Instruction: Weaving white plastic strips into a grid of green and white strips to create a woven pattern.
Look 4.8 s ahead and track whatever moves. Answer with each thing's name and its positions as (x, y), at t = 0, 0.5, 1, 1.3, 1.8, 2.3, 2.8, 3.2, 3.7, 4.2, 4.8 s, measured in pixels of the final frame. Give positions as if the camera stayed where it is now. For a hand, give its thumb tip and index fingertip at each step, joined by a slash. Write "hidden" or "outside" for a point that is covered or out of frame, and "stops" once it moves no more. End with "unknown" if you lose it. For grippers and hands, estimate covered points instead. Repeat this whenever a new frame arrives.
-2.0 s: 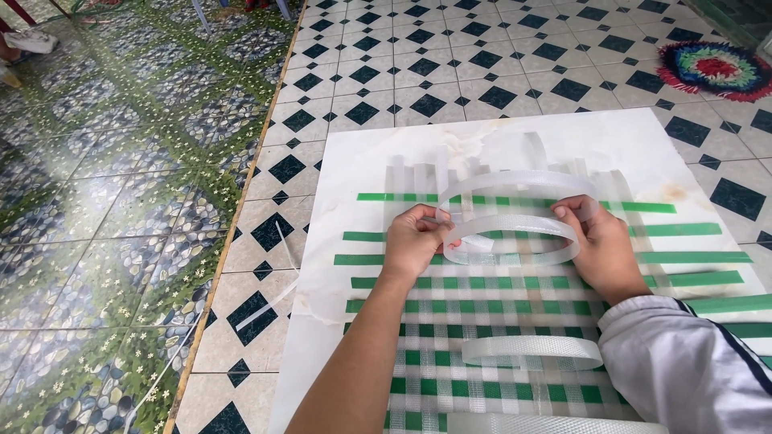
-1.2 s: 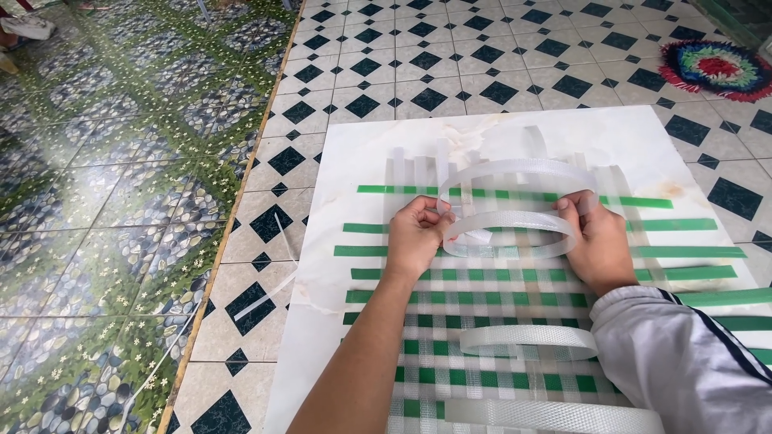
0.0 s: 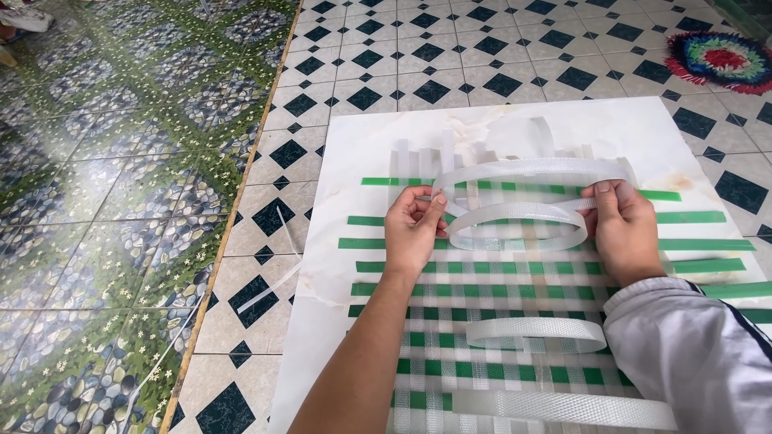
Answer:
right hand: (604, 184)/(585, 198) (576, 191)/(564, 205) (594, 189)/(577, 195) (568, 194)/(558, 201) (562, 200)/(550, 209) (600, 185)/(586, 198) (601, 187)/(586, 203) (599, 188)/(583, 206) (594, 189)/(578, 207) (609, 198)/(581, 200) (587, 193)/(580, 201)

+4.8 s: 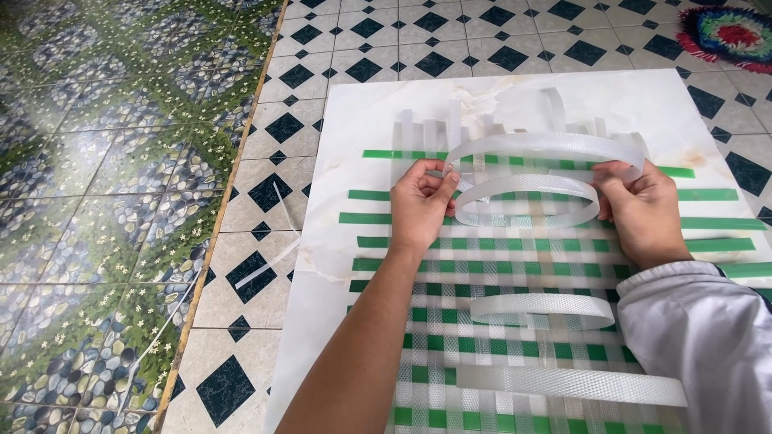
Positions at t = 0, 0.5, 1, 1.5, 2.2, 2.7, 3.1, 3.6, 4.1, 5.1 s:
translucent white plastic strip: (549, 142) (546, 126) (545, 119) (552, 137) (547, 111) (539, 111) (541, 95) (544, 89) (547, 105) (574, 236)
left hand: (457, 173)/(452, 172) (457, 174)/(453, 172) (457, 175)/(453, 172) (462, 177)/(457, 175) (461, 179)/(456, 178) (460, 178)/(455, 177) (460, 177)/(456, 177) (460, 177)/(455, 176) (461, 176)/(455, 175) (404, 156)/(409, 151)
right hand: (602, 169)/(594, 178) (590, 172)/(582, 176) (586, 177)/(578, 181) (587, 167)/(581, 172) (575, 150)/(574, 157) (564, 156)/(565, 159) (563, 152)/(566, 151) (573, 161)/(571, 163) (605, 140)/(580, 158) (686, 224)/(681, 211)

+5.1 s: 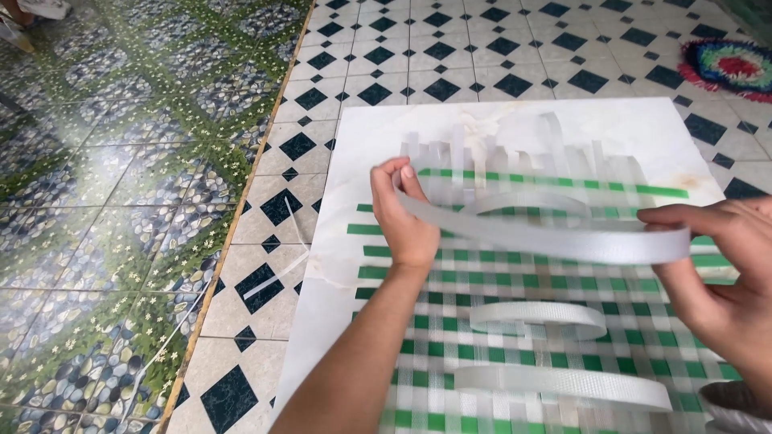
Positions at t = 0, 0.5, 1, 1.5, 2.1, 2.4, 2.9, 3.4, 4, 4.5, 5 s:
translucent white plastic strip: (555, 244) (553, 211) (546, 241) (542, 249) (537, 258) (532, 257) (534, 248) (537, 261) (538, 276) (539, 265) (540, 267)
left hand: (403, 170)/(408, 166) (441, 253)/(441, 262) (440, 261)/(434, 263) (439, 262)/(433, 264) (440, 265)/(433, 266) (440, 265)/(434, 267) (447, 271)/(439, 270) (446, 276)/(438, 275) (440, 275)/(437, 276) (449, 270)/(435, 287) (452, 276)/(443, 278)
right hand: (654, 233)/(649, 221) (620, 264)/(632, 283) (618, 262)/(622, 269) (612, 274)/(615, 276) (602, 284)/(617, 298) (589, 284)/(607, 294) (591, 281)/(596, 283) (589, 277)/(599, 277) (586, 291)/(591, 290) (582, 286)/(600, 297) (583, 286)/(597, 295)

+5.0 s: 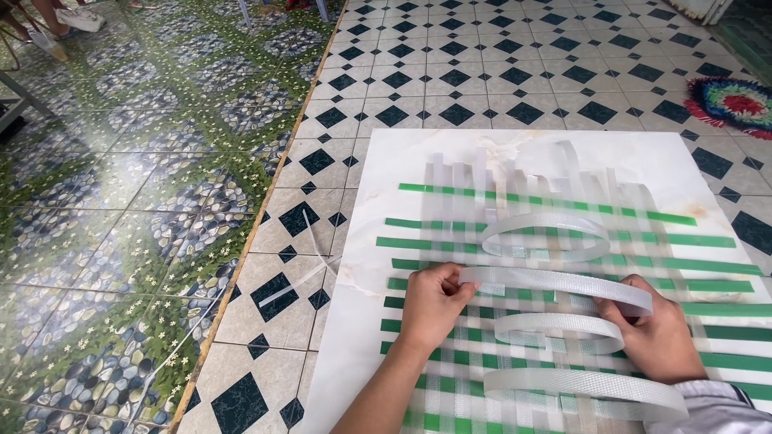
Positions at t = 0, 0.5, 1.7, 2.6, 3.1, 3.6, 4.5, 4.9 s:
translucent white plastic strip: (560, 281) (730, 313) (551, 227) (564, 260) (567, 259) (571, 236) (584, 235) (590, 244)
left hand: (478, 285)/(469, 287) (492, 282)/(477, 288) (568, 281)/(542, 206) (477, 275)/(475, 281) (486, 274)/(488, 282) (490, 282)/(490, 287) (498, 281)/(491, 296) (501, 281)/(492, 290)
right hand: (599, 302)/(613, 311) (601, 297)/(604, 303) (595, 294)/(600, 295) (595, 301)/(598, 305) stops

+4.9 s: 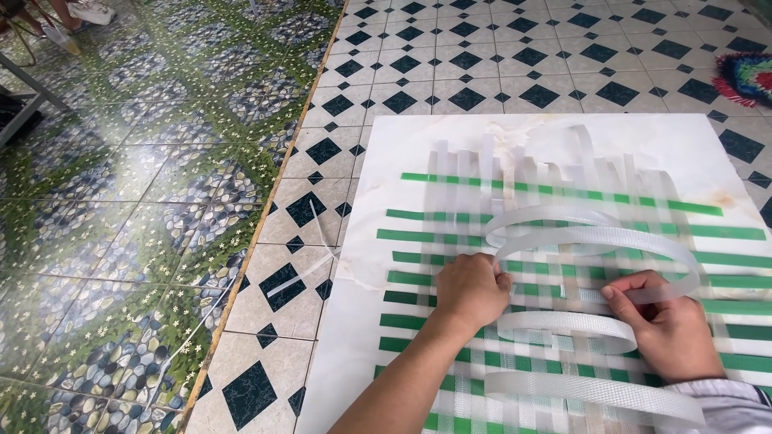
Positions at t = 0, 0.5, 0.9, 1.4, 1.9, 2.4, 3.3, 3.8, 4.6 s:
translucent white plastic strip: (603, 236) (616, 242) (633, 230) (628, 230) (588, 241) (589, 237) (594, 246) (576, 268) (582, 276)
left hand: (506, 275)/(496, 285) (504, 259)/(493, 260) (514, 261)/(492, 228) (487, 255)/(490, 239) (488, 275)/(484, 275) (491, 273)/(485, 270) (510, 278)/(493, 272) (480, 282)/(469, 279) (491, 285)/(483, 278)
right hand: (609, 295)/(612, 298) (609, 295)/(611, 299) (610, 295)/(609, 300) (609, 295)/(605, 301) (610, 297)/(613, 298) (610, 298)/(613, 298) (610, 297)/(613, 297) (608, 298)/(608, 302) (647, 290)/(651, 314)

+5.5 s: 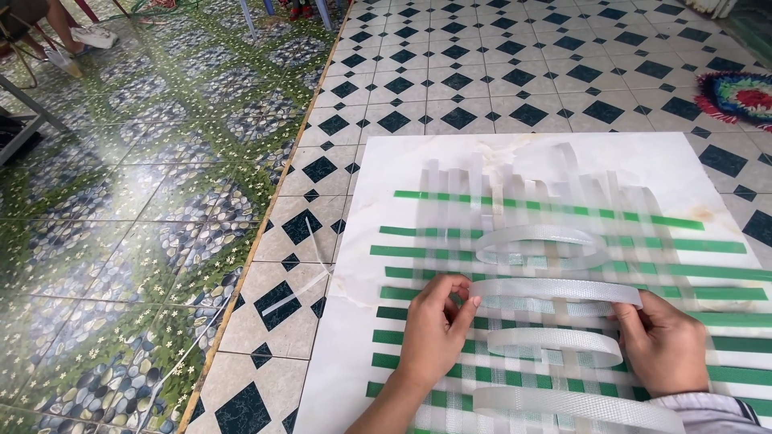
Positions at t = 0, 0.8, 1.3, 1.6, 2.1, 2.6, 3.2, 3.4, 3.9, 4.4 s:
translucent white plastic strip: (558, 288) (556, 279) (552, 264) (550, 259) (550, 265) (553, 279) (558, 272) (556, 265) stops
left hand: (477, 298)/(470, 291) (483, 301)/(472, 299) (479, 297)/(473, 284) (477, 297)/(471, 284) (485, 304)/(479, 292) (488, 311)/(482, 296) (469, 291)/(471, 282) (472, 290)/(472, 279) (476, 296)/(478, 285) (477, 297)/(479, 290)
right hand: (623, 302)/(625, 329) (608, 301)/(614, 320) (634, 297)/(622, 295) (626, 302)/(622, 294) (614, 314)/(611, 306) (593, 314)/(591, 302) (618, 305)/(617, 303) (612, 302)/(620, 313) (601, 309)/(603, 311) (602, 306)/(602, 303)

